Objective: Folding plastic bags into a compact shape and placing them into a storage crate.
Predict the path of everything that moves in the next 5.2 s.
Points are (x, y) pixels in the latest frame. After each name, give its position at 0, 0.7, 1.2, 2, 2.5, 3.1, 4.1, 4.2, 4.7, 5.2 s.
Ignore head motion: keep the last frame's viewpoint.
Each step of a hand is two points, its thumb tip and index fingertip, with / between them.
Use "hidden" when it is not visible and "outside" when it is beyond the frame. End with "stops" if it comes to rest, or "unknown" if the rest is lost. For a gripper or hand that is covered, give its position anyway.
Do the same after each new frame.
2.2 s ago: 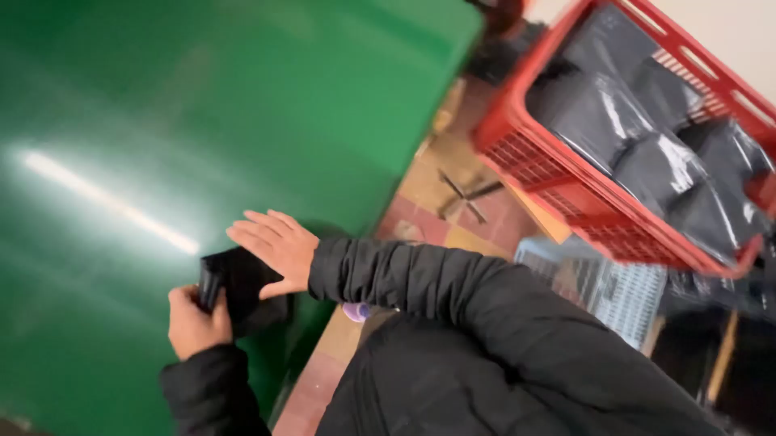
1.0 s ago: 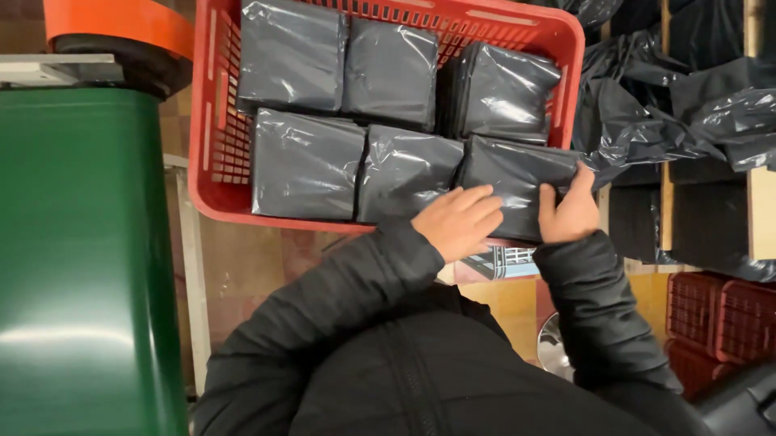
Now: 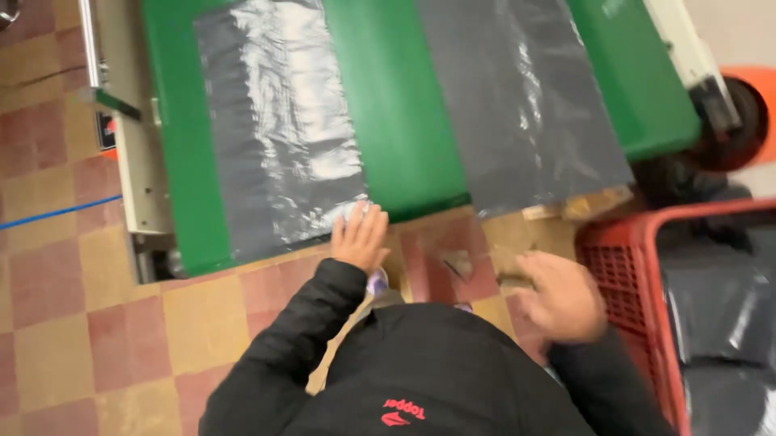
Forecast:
black plastic bag: (283, 127) (276, 159) (305, 153) (296, 152) (296, 168) (341, 176) (355, 184) (350, 177) (330, 148) (330, 148)
black plastic bag: (521, 91) (521, 91) (521, 91) (521, 91) (521, 91) (521, 91) (521, 91) (521, 91) (553, 33) (508, 40)
left hand: (385, 249)/(383, 213) (249, 259)/(254, 250) (241, 119)/(236, 123) (254, 124)/(281, 124) (232, 157)/(219, 148) (312, 196)/(288, 149) (324, 170)/(309, 173) (341, 164)/(321, 158) (542, 163)/(552, 152) (444, 10)/(446, 10)
right hand: (519, 295)/(518, 261) (379, 249)/(373, 240) (335, 82)/(336, 77) (313, 101)/(311, 97) (327, 179)/(318, 171) (370, 168)/(391, 129) (402, 211)/(393, 217) (454, 230)/(441, 242) (572, 205)/(579, 181) (575, 16)/outside

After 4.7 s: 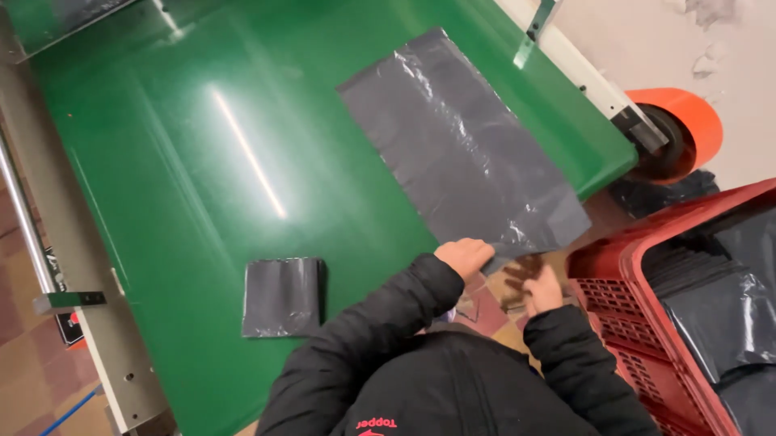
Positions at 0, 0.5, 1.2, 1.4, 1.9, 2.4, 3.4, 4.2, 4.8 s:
black plastic bag: (283, 298) (283, 298) (283, 298) (283, 298) (283, 298) (283, 298) (278, 206) (352, 209) hidden
black plastic bag: (461, 151) (417, 146) (395, 123) (388, 129) (418, 138) (446, 163) (324, 195) (301, 224) hidden
left hand: (482, 261)/(489, 250) (351, 127)/(353, 123) (396, 147)/(383, 126) (325, 148)/(367, 140) (390, 201)/(379, 174) (429, 195)/(430, 202) (312, 193)/(297, 191) (319, 211)/(309, 204) (396, 268)/(395, 241)
right hand: (521, 284)/(521, 257) (479, 112)/(476, 89) (427, 91)/(427, 78) (428, 93)/(426, 87) (480, 170)/(473, 163) (444, 238)/(433, 226) (377, 202)/(381, 172) (336, 218)/(326, 158) (405, 264)/(401, 232)

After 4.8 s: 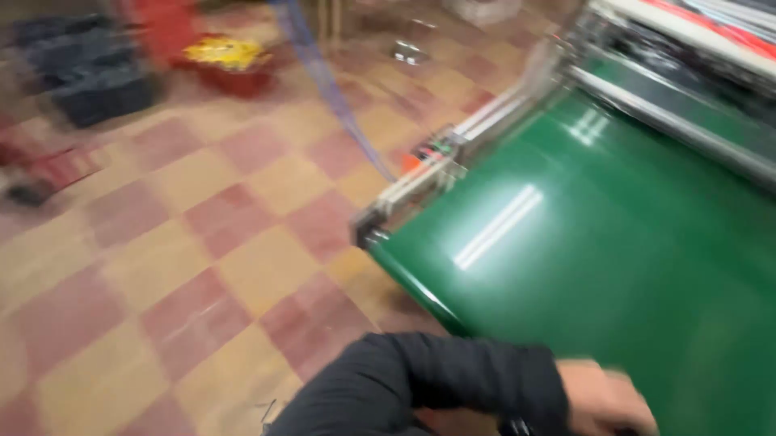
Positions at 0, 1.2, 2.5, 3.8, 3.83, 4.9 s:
black plastic bag: hidden hidden (473, 216) (425, 196) (427, 197) (408, 270)
left hand: (613, 431)/(645, 418) (656, 430)/(630, 420) (373, 258)/(388, 253) (432, 194)/(435, 189) (432, 188)/(434, 187) (361, 278)/(385, 242)
right hand: (572, 423)/(591, 401) outside (453, 338)/(456, 318) (476, 188)/(483, 183) (479, 187)/(485, 182) (419, 285)/(459, 275)

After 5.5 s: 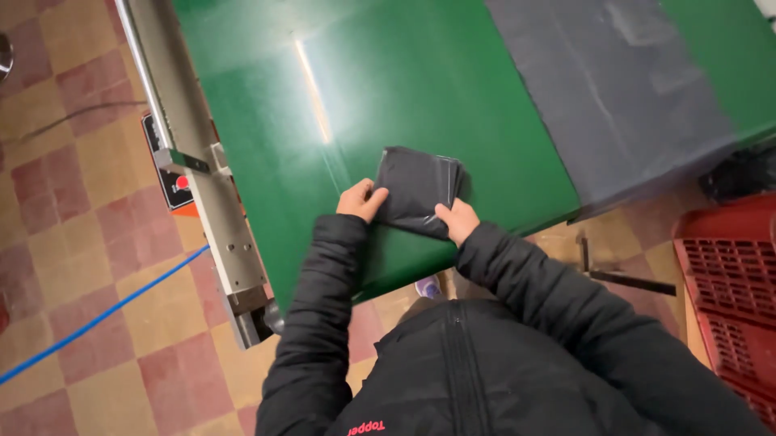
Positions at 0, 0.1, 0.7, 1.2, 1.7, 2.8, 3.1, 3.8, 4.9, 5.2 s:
black plastic bag: (418, 191) (424, 189) (374, 168) (374, 168) (374, 168) (374, 168) (374, 168) (374, 168) (410, 121) (397, 143)
black plastic bag: (612, 85) (612, 85) (612, 85) outside outside outside outside outside (385, 70) (418, 103)
left hand: (388, 190)/(377, 198) (393, 182)/(379, 188) (577, 133)/(601, 102) (622, 80)/(634, 63) outside (444, 12)/(483, 9) (543, 49)/(524, 21) (582, 12)/(564, 32) (384, 82)/(362, 77) (399, 105)/(371, 102)
right hand: (436, 204)/(428, 197) (438, 197)/(429, 189) (651, 122)/(614, 123) (723, 89)/(744, 62) outside outside outside (627, 64)/(614, 60) (429, 113)/(434, 92) (428, 127)/(437, 96)

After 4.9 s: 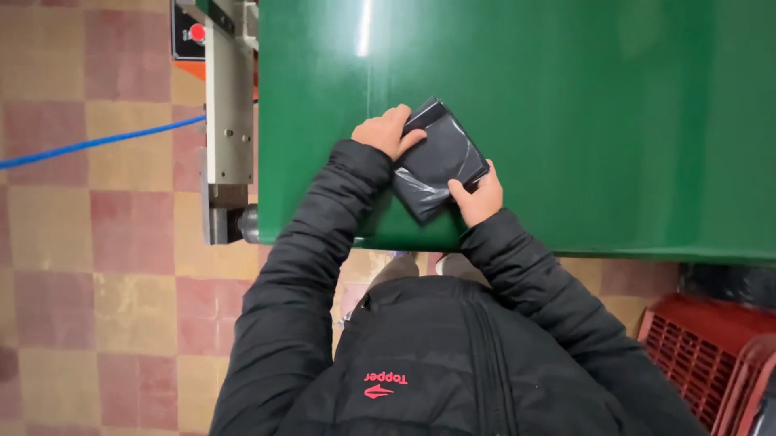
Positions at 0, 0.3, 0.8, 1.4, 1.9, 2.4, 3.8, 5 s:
black plastic bag: (427, 173) (405, 185) (600, 292) outside outside hidden hidden hidden
black plastic bag: (439, 155) (428, 178) (673, 324) outside outside hidden hidden hidden
black plastic bag: hidden hidden hidden hidden hidden (680, 31) (553, 177) (582, 185)
left hand: (422, 134)/(403, 117) (425, 157)/(399, 139) (663, 317)/(703, 311) outside (689, 388)/(715, 382) (529, 291)/(545, 267) (484, 110)/(472, 107) (445, 138)/(475, 143)
right hand: (451, 184)/(465, 165) (444, 197)/(465, 170) (666, 340)/(699, 319) outside outside unknown

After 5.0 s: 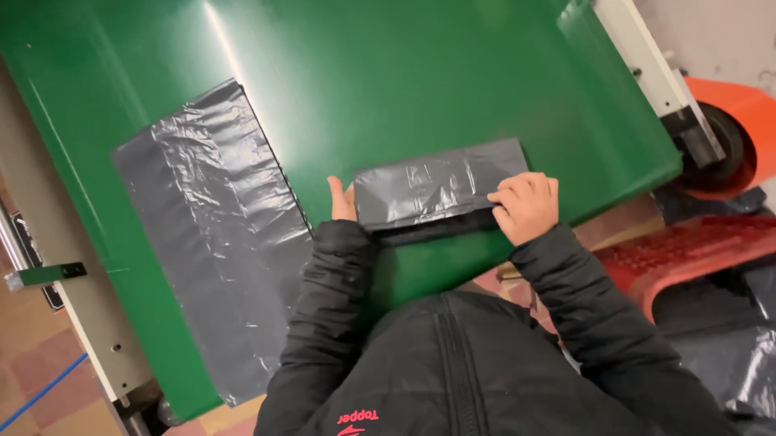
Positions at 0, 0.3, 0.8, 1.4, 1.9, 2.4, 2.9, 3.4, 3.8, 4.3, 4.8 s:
black plastic bag: (216, 236) (216, 236) (216, 236) (216, 236) (216, 236) (269, 176) (286, 224) (311, 231) (298, 221) (306, 230) (345, 226)
black plastic bag: (441, 190) (458, 198) (491, 184) (481, 180) (507, 188) (465, 226) stops
left hand: (335, 181)/(368, 172) (399, 232)/(375, 204) (457, 209)/(448, 210) (452, 167)/(436, 161) (389, 301)/(373, 262) (248, 336)/(235, 310) (192, 246)/(198, 238) (206, 184)/(199, 179) (223, 207)/(256, 196) (245, 283)/(221, 259) (306, 228)/(316, 244)
right hand: (496, 202)/(494, 198) (509, 219)/(507, 217) (457, 237)/(450, 217) (495, 195)/(506, 188) (467, 191)/(477, 150) (341, 311)/(318, 299) (344, 216)/(346, 207) (305, 169)/(306, 145) (294, 176)/(286, 171) (338, 255)/(327, 248) (350, 286)/(334, 277)

